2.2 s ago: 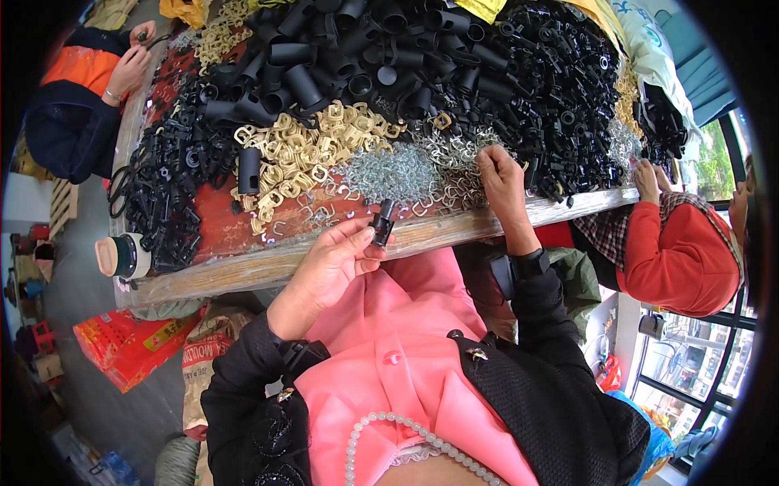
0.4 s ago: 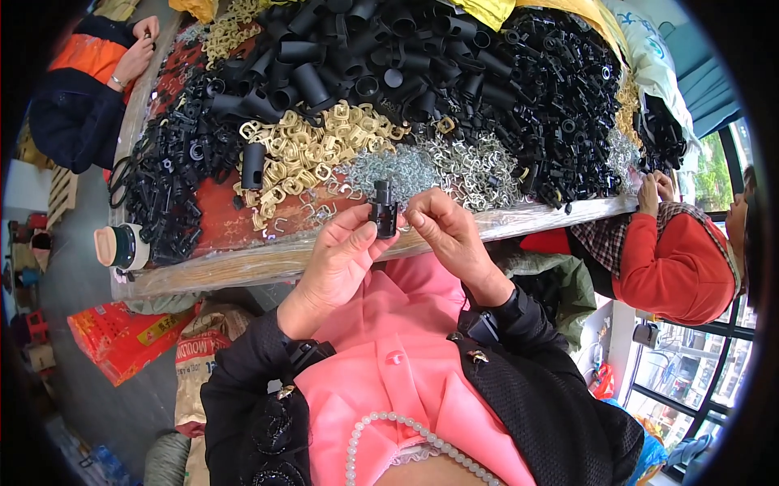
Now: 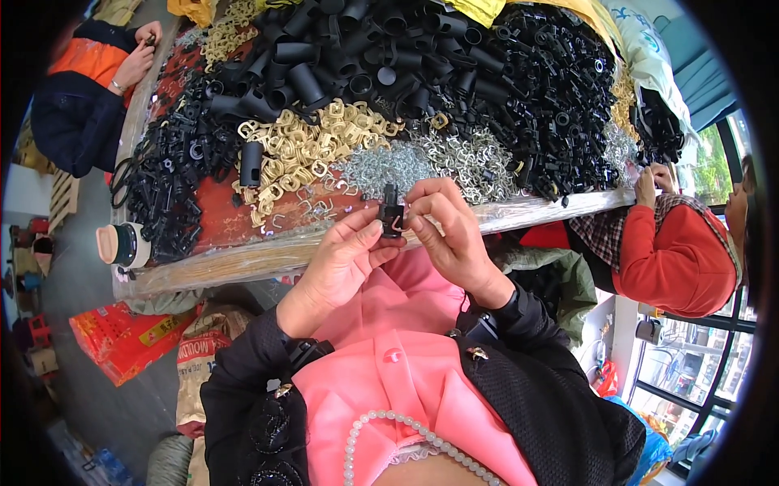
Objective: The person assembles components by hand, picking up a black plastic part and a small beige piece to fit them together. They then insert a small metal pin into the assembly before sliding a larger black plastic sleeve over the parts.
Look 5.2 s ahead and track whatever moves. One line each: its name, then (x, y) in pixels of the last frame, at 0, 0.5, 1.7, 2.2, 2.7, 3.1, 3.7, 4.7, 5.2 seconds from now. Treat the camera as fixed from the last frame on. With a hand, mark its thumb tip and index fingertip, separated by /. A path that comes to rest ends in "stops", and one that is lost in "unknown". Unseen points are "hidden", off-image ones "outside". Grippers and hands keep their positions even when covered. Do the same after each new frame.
black plastic inner part: (391, 213) (395, 221) (378, 217) (373, 222) (372, 213) (372, 217) (381, 219) stops
small beige plastic piece: (438, 120) (438, 120) (439, 118) (452, 159) (451, 155) (449, 152) (408, 205) (386, 229) (382, 231)
left hand: (373, 225)/(388, 209) (378, 232)/(393, 221) (368, 226)/(380, 218) (362, 231)/(374, 223) (362, 223)/(373, 216) (361, 227)/(371, 220) (370, 229)/(380, 220) stops
right hand: (414, 217)/(418, 216) (411, 231)/(413, 226) (451, 126)/(456, 115) (458, 159)/(467, 162) (438, 147)/(459, 154) (450, 150)/(457, 154) (419, 203)/(412, 206) (396, 227)/(390, 226) (392, 228)/(385, 223)

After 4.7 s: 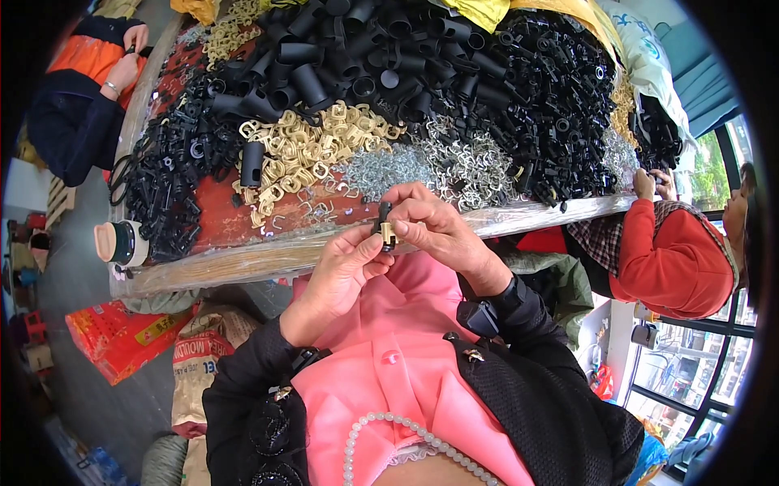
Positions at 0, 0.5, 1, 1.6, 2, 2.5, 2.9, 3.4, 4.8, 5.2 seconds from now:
black plastic inner part: (385, 226) (379, 227) (377, 227) (380, 227) (372, 223) (369, 223) (367, 222) (370, 224) (388, 231) (378, 231)
small beige plastic piece: (387, 232) (383, 233) (382, 232) (381, 235) (372, 230) (369, 230) (367, 229) (370, 230) hidden (375, 237)
small black plastic button: hidden hidden hidden hidden (458, 187) (445, 187) (435, 187) (421, 188) (388, 238) hidden
right hand: (397, 230)/(391, 229) (393, 231)/(386, 226) (392, 226)/(384, 226) (392, 230)/(388, 211) (465, 190)/(468, 180) (449, 194)/(452, 187) (426, 207)/(431, 200) (430, 191)/(428, 184) (385, 248)/(386, 228) (428, 148)/(427, 125)

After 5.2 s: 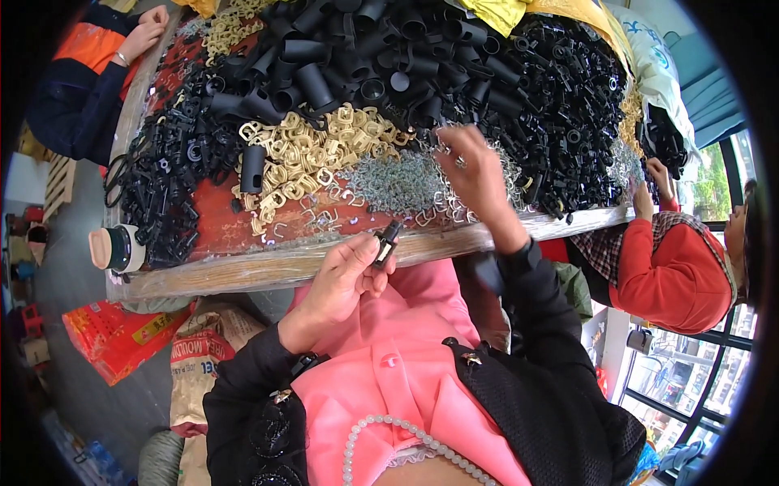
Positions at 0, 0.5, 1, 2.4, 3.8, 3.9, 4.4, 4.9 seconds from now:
black plastic inner part: (386, 244) (387, 244) (374, 232) (395, 266) hidden hidden hidden (388, 218)
black plastic sleeve: hidden (427, 112) (444, 146) (429, 278) (412, 305) (411, 303) (419, 290) (412, 234)
left hand: (369, 238)/(392, 245) (372, 240)/(389, 240) (358, 232)/(369, 222) (406, 265)/(402, 226) (400, 213)/(431, 192) (400, 215)/(429, 190) (403, 217)/(417, 193) (394, 227)/(390, 206)
right hand: (440, 157)/(440, 132) (435, 124)/(425, 99) (455, 140)/(455, 135) (441, 331)/(378, 253) (424, 333)/(385, 283) (425, 331)/(385, 284) (439, 323)/(395, 270) (407, 258)/(404, 212)

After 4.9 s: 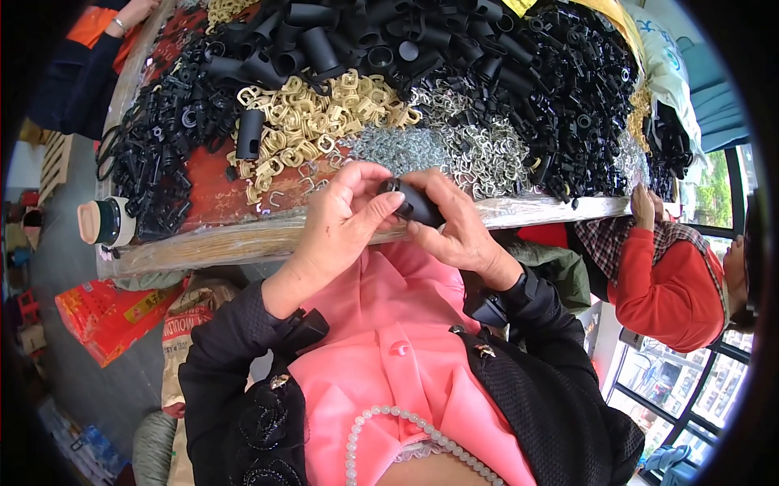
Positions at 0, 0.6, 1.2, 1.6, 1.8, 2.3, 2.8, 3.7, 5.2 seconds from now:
black plastic inner part: (391, 187) (390, 221) (374, 240) (381, 231) (382, 223) (386, 203) (389, 183) hidden (450, 203)
black plastic sleeve: (415, 204) (411, 228) (400, 250) (400, 245) (405, 241) (404, 231) (394, 206) (375, 239) (302, 209)
left hand: (397, 196)/(393, 175) (400, 234)/(391, 213) (381, 265)/(371, 232) (400, 232)/(380, 225) (400, 213)/(385, 213) (391, 195)/(377, 202) (398, 202)/(386, 166) (385, 258)/(399, 220) (320, 228)/(328, 206)
right hand: (409, 229)/(407, 181) (411, 240)/(399, 222) (400, 269)/(387, 246) (406, 252)/(384, 237) (415, 241)/(381, 234) (415, 231)/(377, 215) (411, 196)/(379, 175) (432, 281)/(415, 259) (467, 195)/(439, 192)

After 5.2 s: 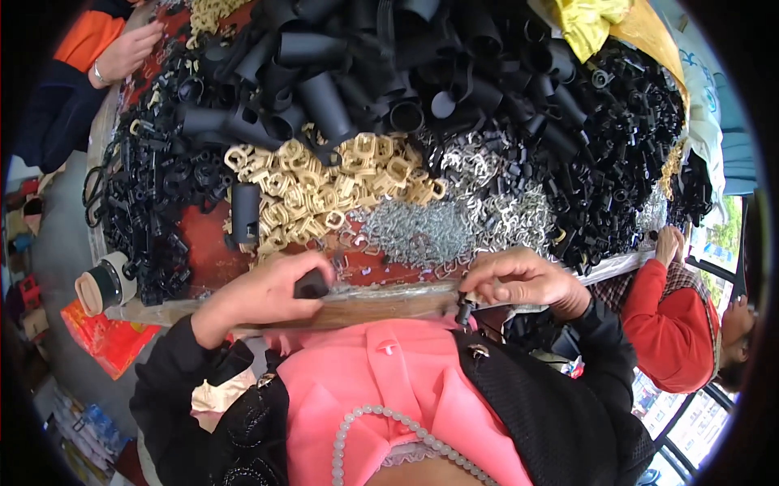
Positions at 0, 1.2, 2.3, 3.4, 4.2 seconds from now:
black plastic inner part: (465, 310) (381, 266) (367, 296) (364, 293) (370, 278)
small beige plastic piece: hidden (391, 270) (366, 308) (363, 302) (370, 287)
black plastic sleeve: (310, 286) hidden (352, 253) stops
small black plastic button: hidden (416, 218) (416, 218) (416, 218) (429, 248)
left hand: (330, 315)/(338, 285) (386, 279)/(394, 244) (349, 309)/(372, 270) (354, 304)/(365, 286) (354, 293)/(364, 270)
right hand: (484, 306)/(456, 293) (437, 376)/(405, 347) (505, 248)/(509, 236) (506, 254)/(506, 240) (436, 250)/(429, 246)

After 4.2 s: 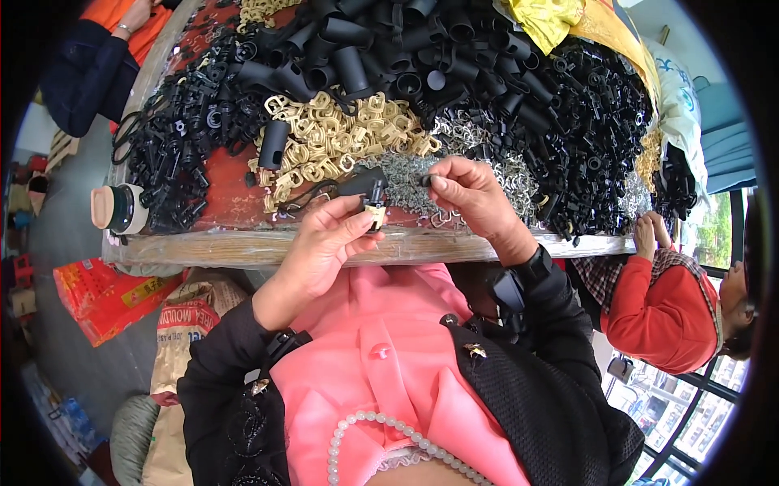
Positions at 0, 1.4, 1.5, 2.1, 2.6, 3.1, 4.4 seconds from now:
black plastic inner part: (375, 205) (399, 209) (401, 208) (402, 223) (339, 208) (354, 219) (379, 235)
small beige plastic piece: (375, 215) (398, 223) (393, 223) (360, 220) (334, 218) (351, 226) (383, 234)
black plastic sleeve: (360, 185) (360, 185) (360, 185) (360, 185) (362, 182) (565, 158) (420, 239)
small black plastic button: (427, 181) (410, 215) (406, 217) hidden hidden hidden hidden
left hand: (360, 215)/(370, 202) (391, 219)/(400, 206) (395, 221)/(402, 207) (381, 234)/(399, 234) (326, 214)/(339, 207) (343, 221)/(351, 216) (386, 235)/(392, 218)
right hand: (432, 183)/(427, 182) (421, 215)/(416, 227) (415, 224)/(413, 236) (391, 252)/(386, 216) (384, 190)/(372, 165) (565, 154)/(543, 143) (430, 206)/(405, 216)

